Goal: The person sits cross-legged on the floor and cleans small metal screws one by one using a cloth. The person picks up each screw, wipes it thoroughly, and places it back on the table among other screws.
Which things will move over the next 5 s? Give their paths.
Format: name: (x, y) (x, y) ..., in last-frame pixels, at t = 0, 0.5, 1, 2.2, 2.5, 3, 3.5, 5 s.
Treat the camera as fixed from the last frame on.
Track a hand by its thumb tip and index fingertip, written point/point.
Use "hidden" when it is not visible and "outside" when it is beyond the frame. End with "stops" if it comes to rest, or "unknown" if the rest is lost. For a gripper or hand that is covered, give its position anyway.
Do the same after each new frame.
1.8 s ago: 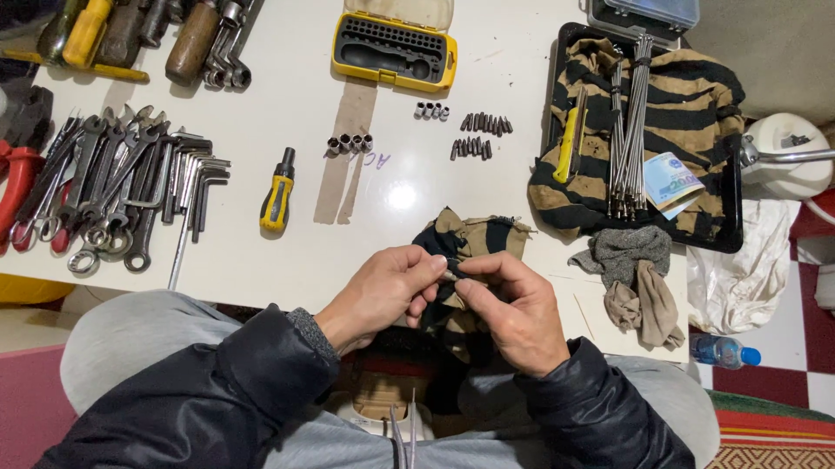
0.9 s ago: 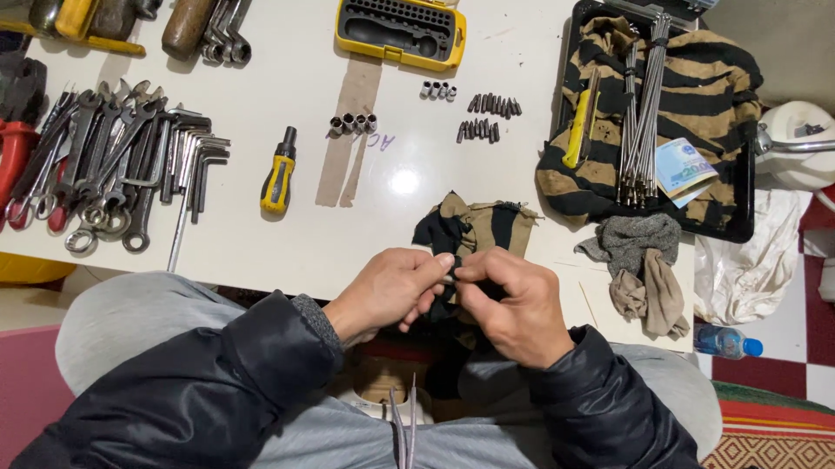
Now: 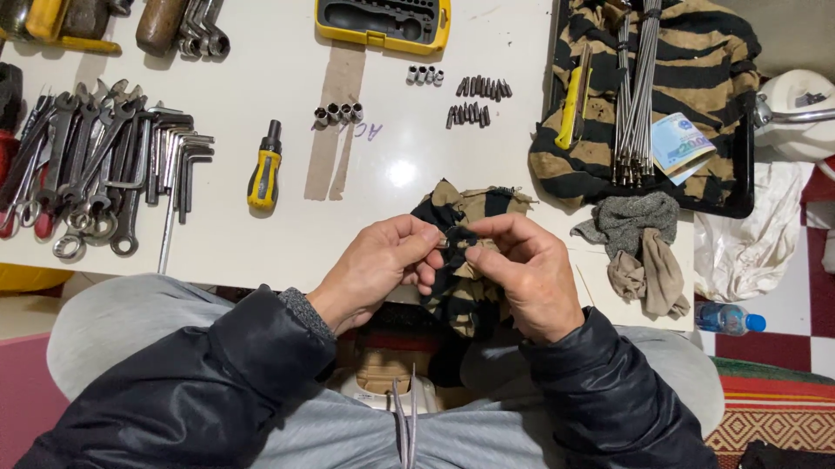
black and tan striped rag: (467, 258) (464, 245) (466, 252) (467, 259) (501, 242) (499, 219) (461, 223) (441, 215)
small silver metal socket: (444, 241) (443, 255) (438, 246) (450, 235) (469, 251) (446, 228) (424, 205) hidden
left hand: (435, 228)/(442, 244) (441, 232)/(437, 272) (438, 227)/(435, 263) (443, 233)/(448, 244) (460, 250)/(465, 255) (398, 202)/(383, 215) (408, 201)/(413, 210) (439, 247)/(445, 267)
right hand: (466, 251)/(471, 225) (446, 267)/(442, 258) (447, 260)/(441, 229) (479, 230)/(478, 203) (564, 203)/(565, 179) (633, 178)/(654, 166) (528, 194)/(529, 175) (447, 251)/(446, 235)

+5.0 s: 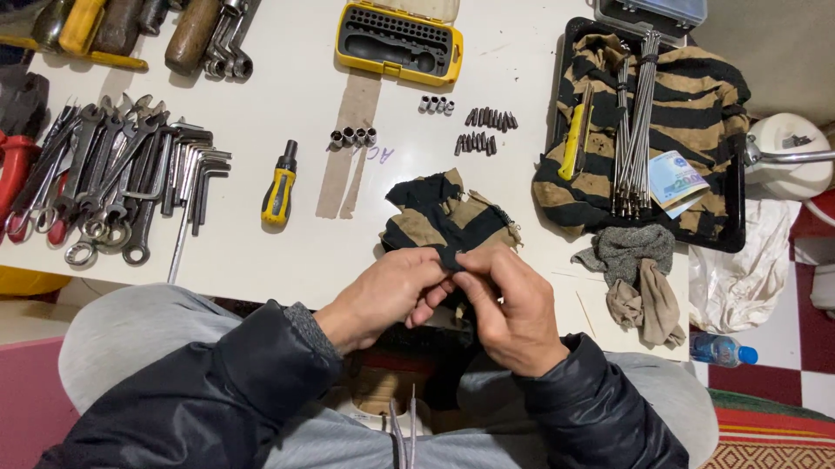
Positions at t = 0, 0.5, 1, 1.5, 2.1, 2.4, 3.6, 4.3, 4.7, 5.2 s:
left hand: (447, 269)/(452, 289) (451, 260)/(449, 277) (457, 263)/(456, 267) (447, 251)/(441, 289) (447, 251)/(455, 252) (445, 250)/(449, 246) (450, 264)/(449, 255) (443, 256)/(438, 237) (444, 265)/(438, 244) (453, 259)/(442, 238)
right hand: (456, 273)/(455, 258) (465, 266)/(462, 262) (470, 264)/(468, 267) (458, 273)/(458, 247) (472, 259)/(471, 254) (485, 248)/(481, 233) (460, 267)/(454, 248) (475, 251)/(473, 239) (461, 265)/(448, 249) (471, 257)/(457, 254)

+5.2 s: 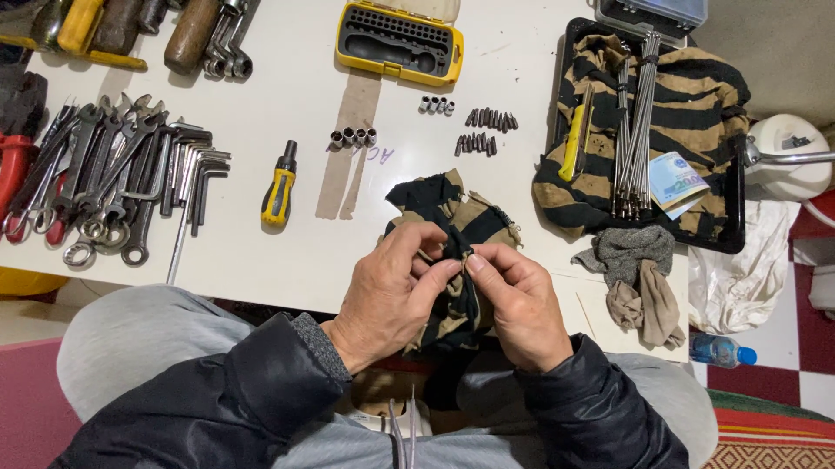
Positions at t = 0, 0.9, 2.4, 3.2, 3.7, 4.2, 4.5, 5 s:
left hand: (453, 260)/(442, 239) (443, 260)/(447, 272) (445, 269)/(446, 263) (456, 260)/(464, 265) (457, 260)/(467, 265) (445, 267)/(459, 267) (452, 262)/(463, 270) (437, 255)/(450, 262)
right hand: (470, 257)/(456, 255) (463, 275)/(461, 259) (455, 276)/(452, 257) (492, 252)/(490, 235) (502, 250)/(494, 236) (454, 267)/(460, 237) (483, 246)/(477, 238) (467, 262)/(451, 240)

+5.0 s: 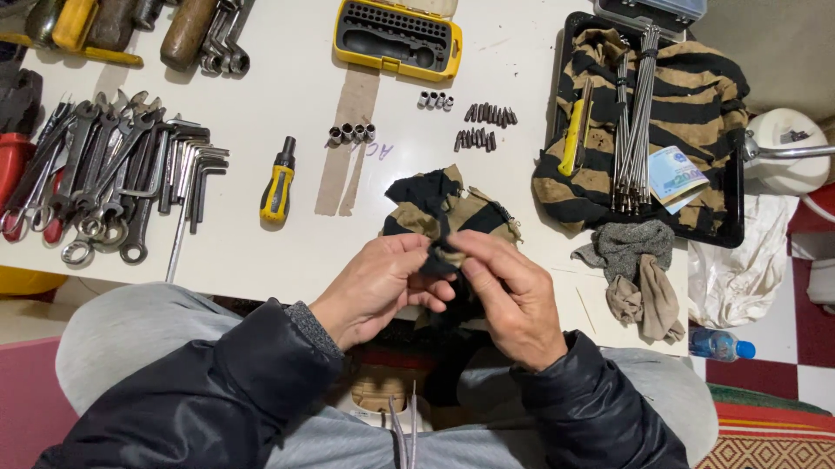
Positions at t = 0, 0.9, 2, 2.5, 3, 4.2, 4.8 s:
left hand: (438, 251)/(451, 259) (453, 255)/(457, 259) (452, 263)/(452, 265) (457, 268)/(457, 269) (447, 250)/(453, 257) stops
right hand: (468, 259)/(452, 236) (471, 253)/(457, 233) (465, 268)/(460, 256) (467, 269)/(462, 264) (486, 255)/(478, 236) (467, 264)/(465, 246) (474, 261)/(476, 248)

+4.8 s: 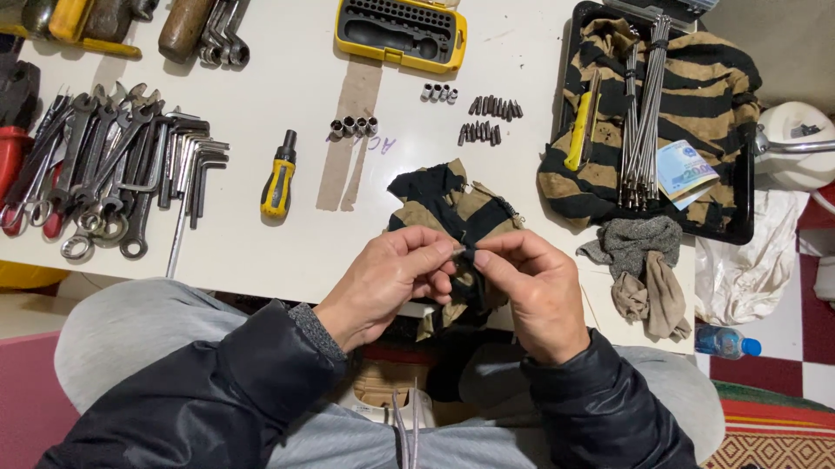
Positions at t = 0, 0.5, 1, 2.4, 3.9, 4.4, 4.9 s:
small silver metal socket: (461, 250) (462, 254) (461, 261) (455, 274) (456, 263) (455, 268) (454, 273)
left hand: (450, 243)/(457, 250) (453, 252)/(457, 249) (448, 250)/(457, 250) (448, 266)/(450, 277) (452, 258)/(456, 266) (451, 263)/(451, 284) (454, 264)/(455, 271)
right hand: (477, 259)/(480, 245) (470, 263)/(472, 245) (471, 266)/(473, 236) (469, 283)/(475, 263) (475, 271)/(470, 268) (464, 275)/(458, 269) (471, 280)/(464, 271)

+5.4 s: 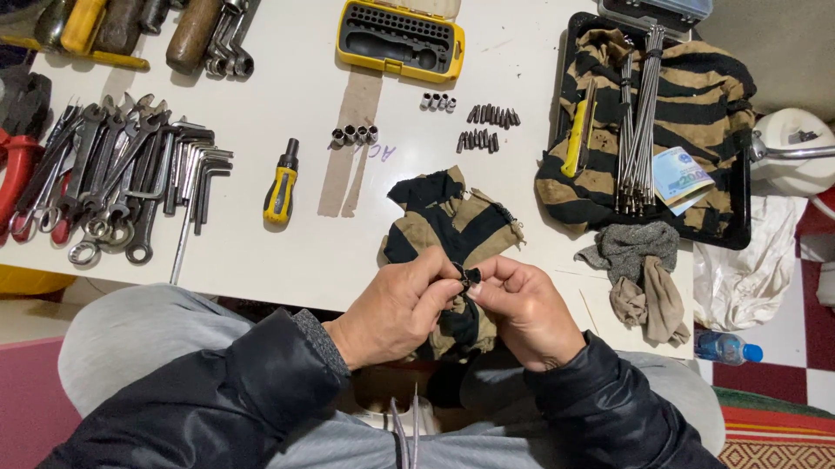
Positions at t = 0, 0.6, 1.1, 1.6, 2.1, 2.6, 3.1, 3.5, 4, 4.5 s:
black and tan striped rag: (454, 253) (457, 241) (462, 250) (498, 295) (524, 312) (506, 282) (509, 279) (519, 292) (468, 269) (458, 271)
small silver metal socket: hidden hidden hidden (484, 257) (513, 281) (504, 262) (515, 273) (492, 259) (449, 228) hidden
left hand: (456, 278)/(453, 291) (457, 272)/(448, 281) (462, 258)/(465, 273) (484, 226)/(492, 276) (514, 252)/(513, 282) (504, 254)/(507, 273) (517, 266)/(518, 285) (494, 247)/(497, 263) (450, 213)/(462, 224) (461, 227)/(462, 236)
right hand: (465, 287)/(463, 280) (470, 286)/(470, 291) (485, 276)/(479, 263) (562, 273)/(555, 244) (574, 260)/(567, 241) (539, 257)/(539, 234) (543, 260)/(543, 230) (572, 227)/(571, 217) (487, 281)/(528, 211) (497, 263)/(491, 256)

